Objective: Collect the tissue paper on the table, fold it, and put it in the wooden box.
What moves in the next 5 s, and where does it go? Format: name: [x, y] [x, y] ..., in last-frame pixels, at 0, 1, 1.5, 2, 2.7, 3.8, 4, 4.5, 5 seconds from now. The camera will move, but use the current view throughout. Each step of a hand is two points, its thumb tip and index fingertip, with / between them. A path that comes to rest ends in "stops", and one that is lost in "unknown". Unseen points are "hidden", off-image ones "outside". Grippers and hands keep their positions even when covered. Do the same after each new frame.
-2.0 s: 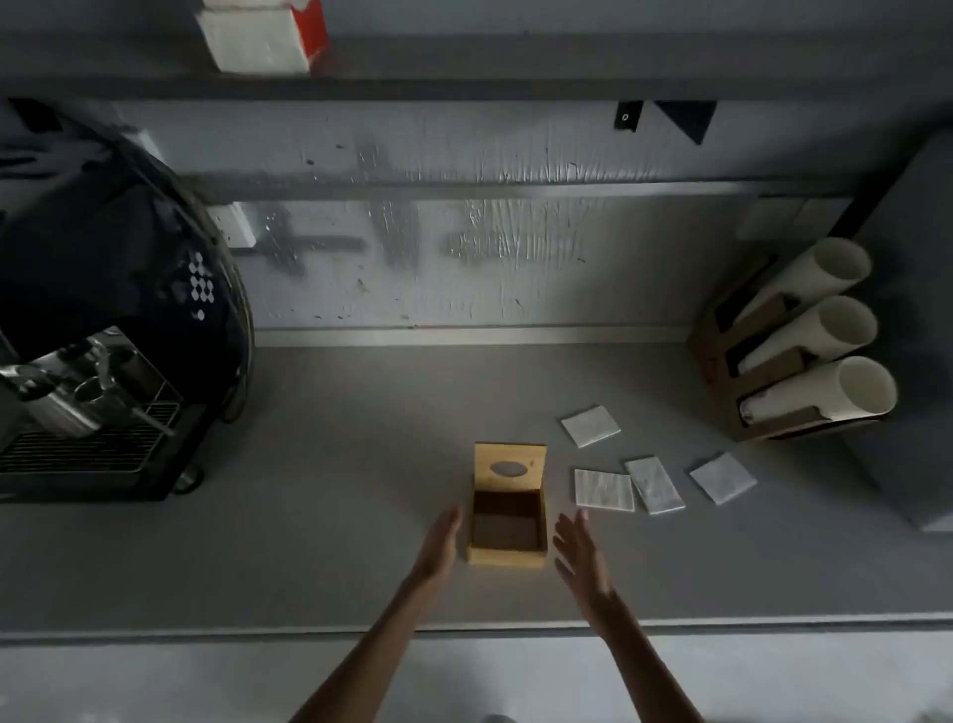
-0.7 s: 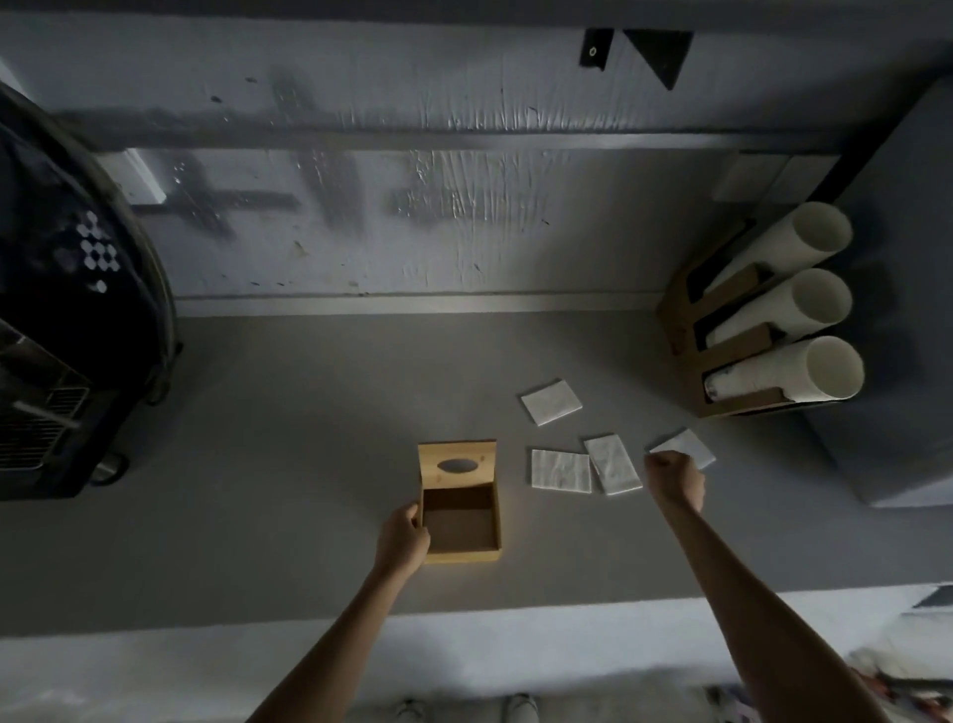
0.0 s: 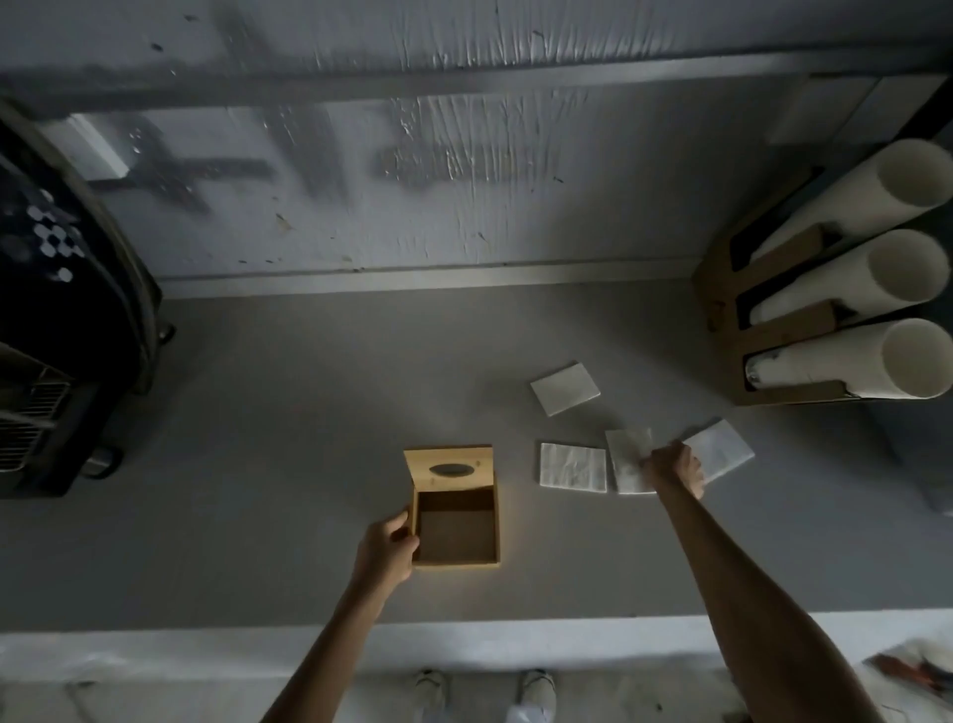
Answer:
white folded tissue: [630, 461] hidden hidden [645, 387] [560, 387] [568, 466] [561, 474] [561, 501] [615, 540]
left hand: [414, 541]/[410, 511] [415, 544]/[407, 514] [412, 544]/[405, 514] [414, 545]/[407, 516] [415, 543]/[408, 512] [418, 542]/[407, 514] [417, 541]/[407, 514] [411, 541]/[391, 532] [633, 562]/[591, 504]

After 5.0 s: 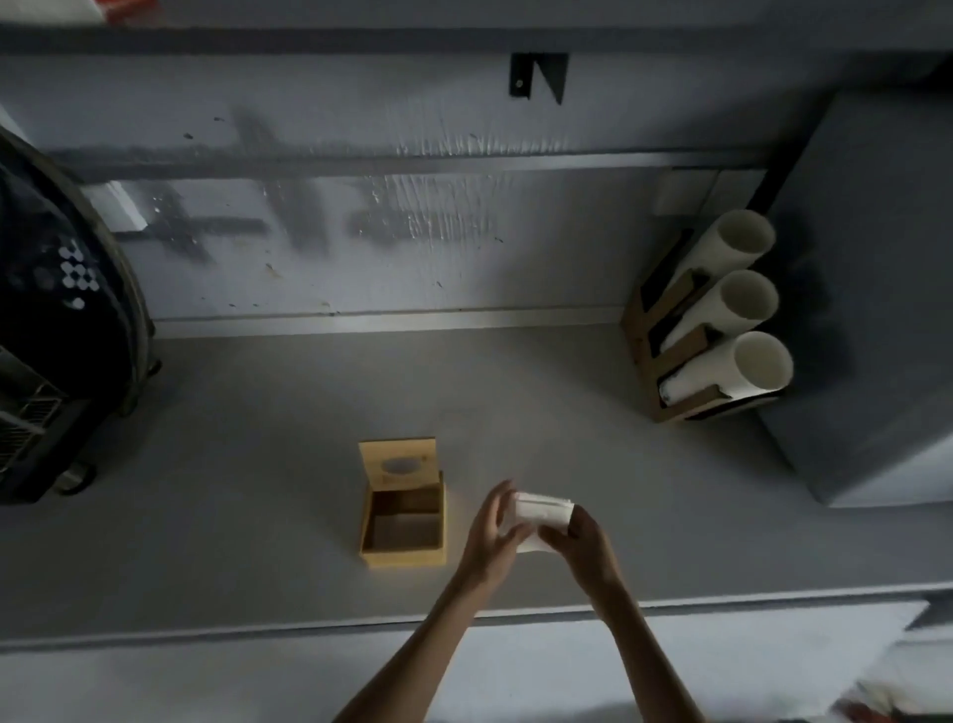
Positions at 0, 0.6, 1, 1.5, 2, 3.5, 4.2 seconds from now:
white folded tissue: [539, 517] [542, 551] [548, 555] [549, 570] [546, 562] stops
left hand: [546, 522]/[518, 486] [540, 547]/[536, 533] [541, 555]/[540, 537] [527, 569]/[529, 553] [541, 564]/[538, 543] [523, 560]/[512, 511] [517, 561]/[520, 552]
right hand: [545, 537]/[546, 522] [546, 544]/[562, 524] [547, 562]/[559, 518] [568, 583]/[557, 559] [561, 573]/[568, 538] [561, 566]/[582, 528] [572, 566]/[570, 550]

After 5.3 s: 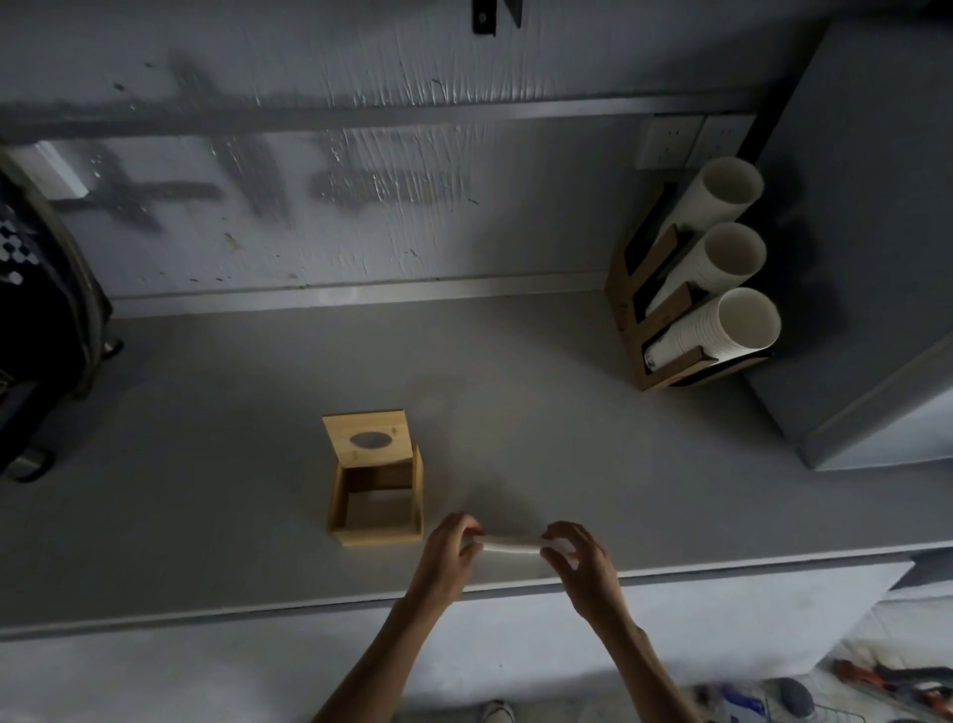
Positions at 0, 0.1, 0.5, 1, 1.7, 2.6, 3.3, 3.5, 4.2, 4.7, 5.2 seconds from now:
white folded tissue: [514, 546] [513, 548] [497, 568] [414, 571] [378, 486] [385, 502] hidden hidden hidden hidden hidden
left hand: [482, 542]/[482, 530] [483, 538]/[481, 532] [465, 555]/[470, 547] [370, 556]/[380, 541] [326, 488]/[336, 474] [346, 502]/[353, 471] [360, 498]/[358, 492] stops
right hand: [543, 552]/[542, 540] [547, 553]/[547, 544] [522, 568]/[520, 564] [429, 582]/[425, 568] [393, 478]/[400, 465] [393, 501]/[394, 483] [367, 515]/[374, 502] [363, 516]/[372, 494] [363, 516]/[360, 486] [354, 513]/[356, 487] [363, 506]/[370, 490]

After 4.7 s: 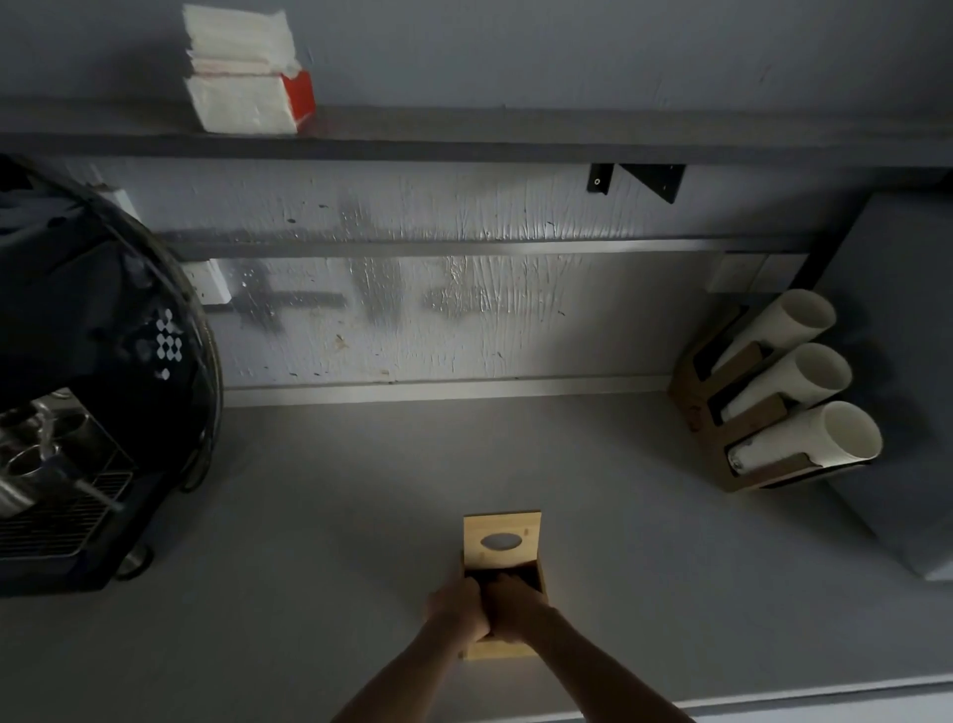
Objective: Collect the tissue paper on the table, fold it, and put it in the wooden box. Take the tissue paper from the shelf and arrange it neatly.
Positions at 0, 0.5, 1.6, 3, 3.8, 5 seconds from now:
thick stack of white tissues: [240, 40] [240, 40] [240, 40] [240, 40] [240, 40] outside
left hand: [482, 613]/[474, 603] [484, 609]/[473, 602] [466, 601]/[470, 574] [268, 355]/[267, 389] outside/[166, 4] outside
right hand: [476, 621]/[470, 592] [487, 614]/[487, 595] [537, 588]/[515, 568] [398, 359]/[380, 366] outside/[290, 36] outside

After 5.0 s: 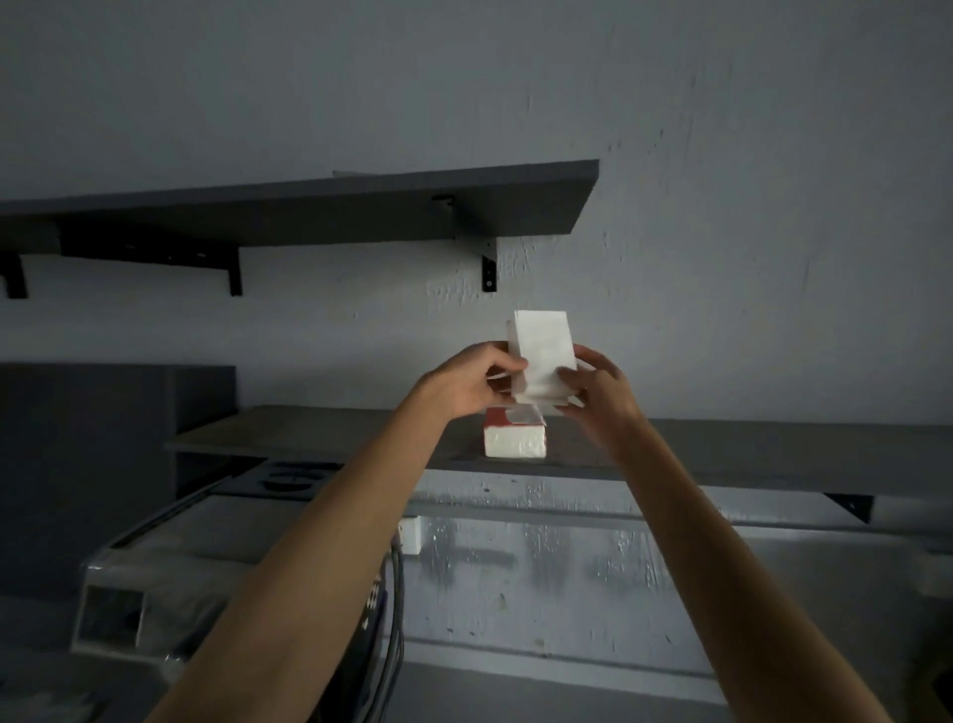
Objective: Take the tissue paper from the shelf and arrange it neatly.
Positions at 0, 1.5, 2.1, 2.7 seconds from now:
thick stack of white tissues: [542, 355] outside outside outside
left hand: [531, 373]/[534, 357] outside outside outside
right hand: [558, 375]/[560, 356] outside outside outside

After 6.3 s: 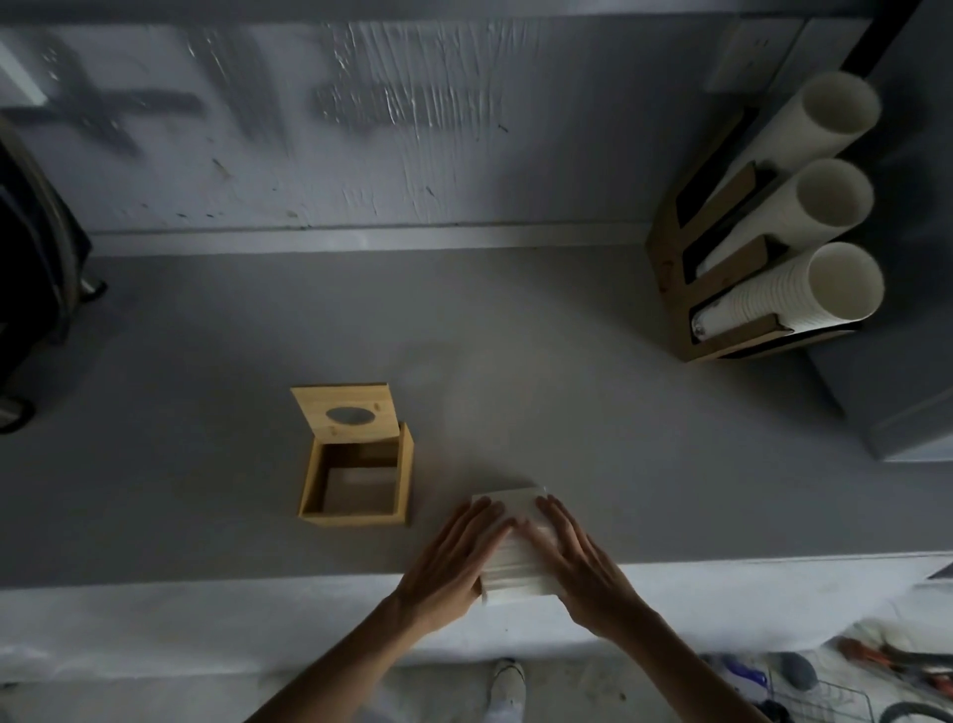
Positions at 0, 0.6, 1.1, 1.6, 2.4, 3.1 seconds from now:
thick stack of white tissues: [515, 543] [531, 485] [516, 479] [516, 493] stops
left hand: [474, 579]/[507, 517] [514, 499]/[493, 445] [510, 515]/[480, 434] [515, 522]/[481, 443] [513, 527]/[492, 453] [496, 501]/[492, 458]
right hand: [565, 577]/[528, 513] [538, 523]/[565, 448] [549, 515]/[556, 450] [524, 501]/[555, 464] [536, 532]/[550, 461] [577, 476]/[560, 453]

